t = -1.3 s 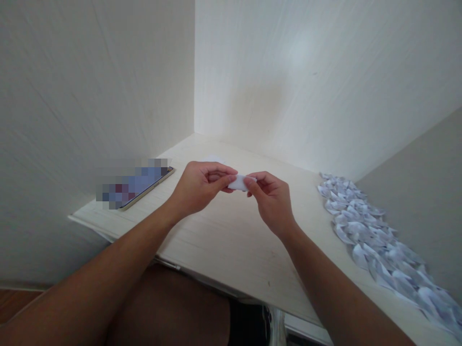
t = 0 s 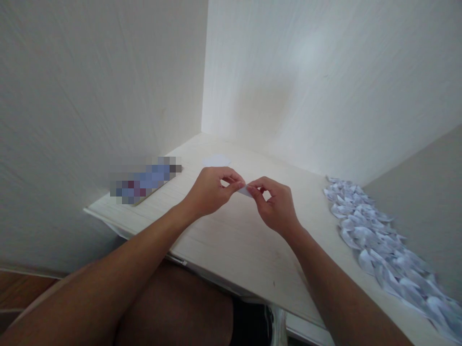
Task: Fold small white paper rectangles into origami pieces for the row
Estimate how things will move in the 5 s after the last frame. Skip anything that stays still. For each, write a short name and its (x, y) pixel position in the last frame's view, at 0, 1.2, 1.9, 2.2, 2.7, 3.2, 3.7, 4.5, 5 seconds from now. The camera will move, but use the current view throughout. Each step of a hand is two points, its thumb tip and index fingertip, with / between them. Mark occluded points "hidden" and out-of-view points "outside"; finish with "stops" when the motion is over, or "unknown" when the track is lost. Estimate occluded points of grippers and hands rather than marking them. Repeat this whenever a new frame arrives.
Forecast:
small white folded paper: (245, 190) (251, 186) (249, 194) (251, 196) (264, 184) (255, 188) (253, 193) (256, 189) (249, 195)
left hand: (245, 183)/(245, 185) (253, 180)/(249, 184) (257, 185)/(247, 197) (255, 188)/(245, 202) (254, 206)/(250, 210) (253, 193)/(251, 202) (252, 189)/(250, 200) (249, 189)/(250, 196) (249, 188)/(246, 198)
right hand: (249, 185)/(246, 190) (252, 179)/(252, 185) (247, 180)/(243, 184) (249, 181)/(248, 186) (266, 171)/(268, 178) (255, 176)/(255, 181) (252, 179)/(252, 183) (256, 176)/(256, 180) (248, 182)/(250, 187)

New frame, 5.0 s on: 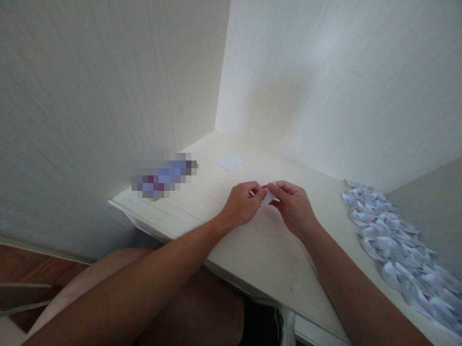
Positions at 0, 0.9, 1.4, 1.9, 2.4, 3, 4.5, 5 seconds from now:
small white folded paper: (267, 197) (264, 191) (266, 189) (266, 185) (269, 187) (263, 191) (241, 222) (240, 223)
left hand: (267, 189)/(263, 200) (264, 186)/(260, 195) (269, 194)/(269, 201) (264, 184)/(263, 178) (269, 179)/(266, 179) (272, 186)/(269, 185) unknown
right hand: (267, 183)/(268, 189) (267, 181)/(266, 189) (269, 184)/(272, 192) (271, 181)/(270, 185) (276, 183)/(273, 192) (270, 186)/(266, 192) (248, 213)/(251, 222) (249, 215)/(247, 223)

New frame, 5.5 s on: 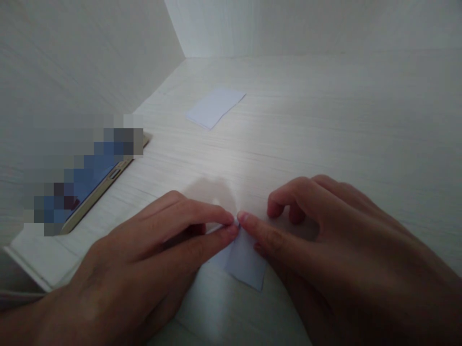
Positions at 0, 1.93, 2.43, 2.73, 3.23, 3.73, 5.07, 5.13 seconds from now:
small white folded paper: (241, 257) (244, 260) (244, 259) (245, 261) (243, 254) (237, 250) (248, 232) (245, 236)
right hand: (260, 242)/(254, 241) (268, 234)/(255, 237) (271, 232)/(249, 236) (271, 228)/(249, 231) (267, 232)/(264, 237) (258, 231)/(244, 222) (262, 229)/(248, 185) (265, 226)/(252, 189)

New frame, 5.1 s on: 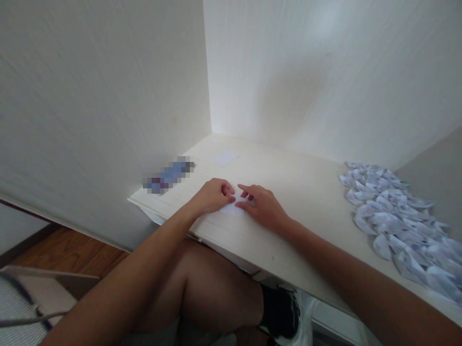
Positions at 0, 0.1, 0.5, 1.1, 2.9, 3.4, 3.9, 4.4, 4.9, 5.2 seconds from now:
small white folded paper: (234, 204) (233, 204) (238, 207) (237, 207) (236, 208) (235, 209) (234, 215) (237, 211) stops
left hand: (232, 198)/(231, 197) (232, 196)/(231, 196) (231, 205)/(234, 207) (233, 207)/(231, 206) unknown
right hand: (239, 202)/(236, 187) (240, 200)/(237, 189) (244, 200)/(239, 195) (242, 203)/(238, 201) (240, 209)/(233, 212) (240, 207)/(233, 212) (243, 219)/(233, 212) (244, 233)/(239, 213) (231, 234)/(241, 209) (233, 232)/(241, 208)

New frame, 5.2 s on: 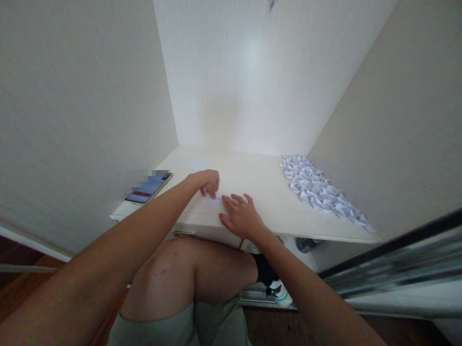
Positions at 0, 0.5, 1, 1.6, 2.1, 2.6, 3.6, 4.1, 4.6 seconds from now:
small white folded paper: (217, 200) (215, 202) (227, 201) (231, 197) (232, 201) (231, 202) (234, 204) (232, 207) (237, 208)
left hand: (225, 186)/(222, 185) (226, 185)/(222, 186) (235, 188)/(228, 184) (238, 205)/(229, 185) (236, 207)/(229, 196) (237, 208)/(228, 197) (235, 207)/(232, 205) (236, 208)/(223, 197) (233, 207)/(221, 201)
right hand: (221, 213)/(222, 197) (220, 214)/(220, 200) (223, 206)/(228, 189) (239, 201)/(236, 191) (236, 204)/(234, 196) (234, 205)/(239, 200) (234, 206)/(236, 206) (235, 208)/(244, 200) (243, 203)/(255, 205)

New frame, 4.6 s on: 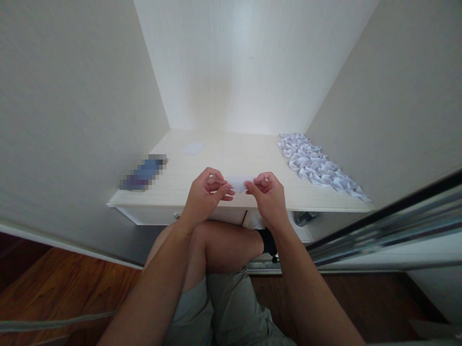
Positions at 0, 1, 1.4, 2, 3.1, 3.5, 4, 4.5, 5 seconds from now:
small white folded paper: (239, 186) (238, 201) (244, 199) (246, 201) (244, 196) (243, 199) (241, 199) (245, 201) (254, 212)
left hand: (235, 185)/(222, 180) (242, 193)/(239, 189) (239, 188)/(241, 192) (240, 206)/(234, 199) (237, 196)/(230, 191) (237, 198)/(232, 195) (237, 198)/(232, 197) (243, 205)/(240, 198) (239, 205)/(252, 210)
right hand: (244, 180)/(257, 182) (239, 196)/(240, 196) (242, 193)/(244, 196) (239, 198)/(242, 203) (255, 186)/(254, 194) (246, 195)/(247, 198) (248, 195)/(248, 201) (249, 193)/(254, 202) (257, 206)/(263, 211)

